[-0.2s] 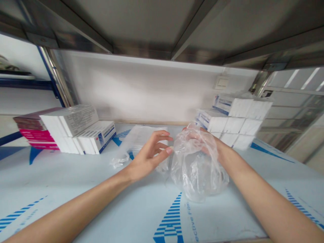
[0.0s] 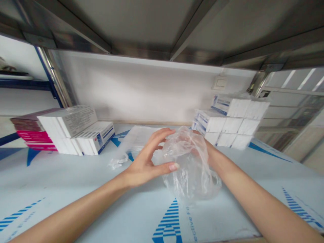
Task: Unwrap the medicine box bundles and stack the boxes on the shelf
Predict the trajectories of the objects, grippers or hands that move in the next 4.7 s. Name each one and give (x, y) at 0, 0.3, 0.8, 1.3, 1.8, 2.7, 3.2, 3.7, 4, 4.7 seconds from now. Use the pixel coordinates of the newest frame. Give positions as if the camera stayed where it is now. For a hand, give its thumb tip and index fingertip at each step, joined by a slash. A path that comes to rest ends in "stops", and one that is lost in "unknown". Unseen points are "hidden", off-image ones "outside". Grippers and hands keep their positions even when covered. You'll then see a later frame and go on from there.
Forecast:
clear plastic bag: (188, 164) (183, 162) (174, 170) (176, 190) (198, 172) (197, 178) (203, 179) (187, 164) (176, 152) (171, 144)
left hand: (177, 164)/(176, 135) (168, 146)/(167, 144) (160, 142)/(158, 142) (166, 148)/(160, 149) (167, 156)/(166, 154) (171, 166)/(166, 164) (170, 172)/(161, 176) (165, 144)/(157, 139) (153, 136)/(146, 126) (165, 144)/(155, 120)
right hand: (177, 139)/(180, 142) (181, 137)/(183, 138) (204, 138)/(205, 136) (190, 146)/(190, 147) (206, 120)/(209, 129) (207, 125)/(210, 124) (211, 125)/(213, 121) (196, 124)/(200, 116) (192, 124)/(189, 132) (181, 133)/(184, 134)

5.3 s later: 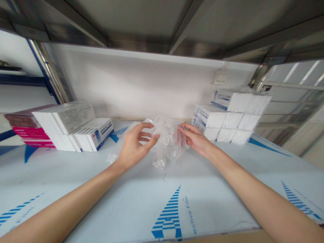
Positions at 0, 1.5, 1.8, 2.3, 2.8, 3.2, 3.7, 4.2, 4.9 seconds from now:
clear plastic bag: (167, 138) (159, 129) (159, 130) (158, 131) (167, 146) (167, 145) (172, 149) (151, 115) (142, 135)
left hand: (159, 135)/(156, 129) (135, 129)/(131, 130) (131, 128)/(128, 126) (135, 126)/(134, 122) (149, 133)/(143, 125) (146, 128)/(138, 116) (160, 143)/(161, 131) (140, 112)/(143, 104) (135, 129)/(135, 122)
right hand: (178, 128)/(179, 131) (191, 126)/(190, 124) (191, 124)/(190, 123) (187, 125)/(186, 121) (182, 127)/(174, 121) (186, 131)/(183, 115) (182, 127)/(181, 124) (169, 115)/(170, 108) (157, 131)/(158, 123)

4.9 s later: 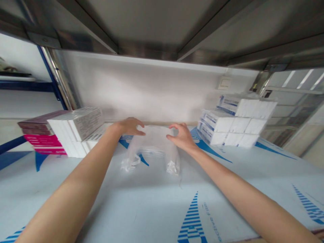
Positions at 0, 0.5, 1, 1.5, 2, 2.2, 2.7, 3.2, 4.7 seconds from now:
clear plastic bag: (238, 103) (238, 103) (238, 103) (238, 103) (238, 103) (240, 101) (235, 102) (191, 137) (200, 172)
white and blue medicine box bundle: (237, 106) (237, 106) (237, 106) (237, 106) (237, 106) (240, 104) (236, 105) (192, 141) (201, 175)
left hand: (145, 134)/(144, 126) (150, 135)/(151, 129) unknown
right hand: (168, 136)/(168, 127) (151, 137)/(155, 129) (151, 138)/(157, 132) (161, 131)/(161, 125) (234, 102)/(237, 90) (234, 105)/(242, 95) (233, 106)/(230, 94) (213, 147)/(200, 122) (207, 175)/(190, 146)

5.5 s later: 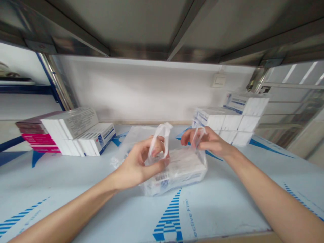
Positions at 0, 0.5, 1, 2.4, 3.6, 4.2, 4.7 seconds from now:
clear plastic bag: (175, 165) (169, 174) (163, 183) (178, 174) (172, 162) stops
white and blue medicine box bundle: (176, 171) (171, 170) (170, 172) (187, 151) (82, 124) (83, 125) (80, 125)
left hand: (169, 159)/(153, 159) (160, 151)/(168, 163) (155, 180)/(160, 172) (167, 174)/(163, 146) (66, 139)/(55, 115) (65, 138)/(58, 116) (69, 137)/(63, 117)
right hand: (197, 149)/(195, 149) (207, 131)/(207, 133) (189, 191)/(213, 184) (194, 158)/(182, 136) (74, 109)/(90, 110) (80, 112)/(93, 112) (79, 114)/(92, 110)

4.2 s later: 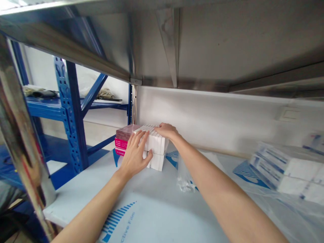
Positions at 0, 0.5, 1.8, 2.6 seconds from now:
clear plastic bag: (283, 213) (283, 213) (312, 229) (302, 207)
white and blue medicine box bundle: (159, 140) (158, 140) (180, 143) (180, 143)
left hand: (150, 149)/(151, 132) (152, 150)/(153, 133) (261, 218)/(260, 198) (259, 213)/(258, 206)
right hand: (154, 129)/(158, 129) (156, 130)/(159, 127) (254, 182)/(240, 165) (272, 169)/(266, 165)

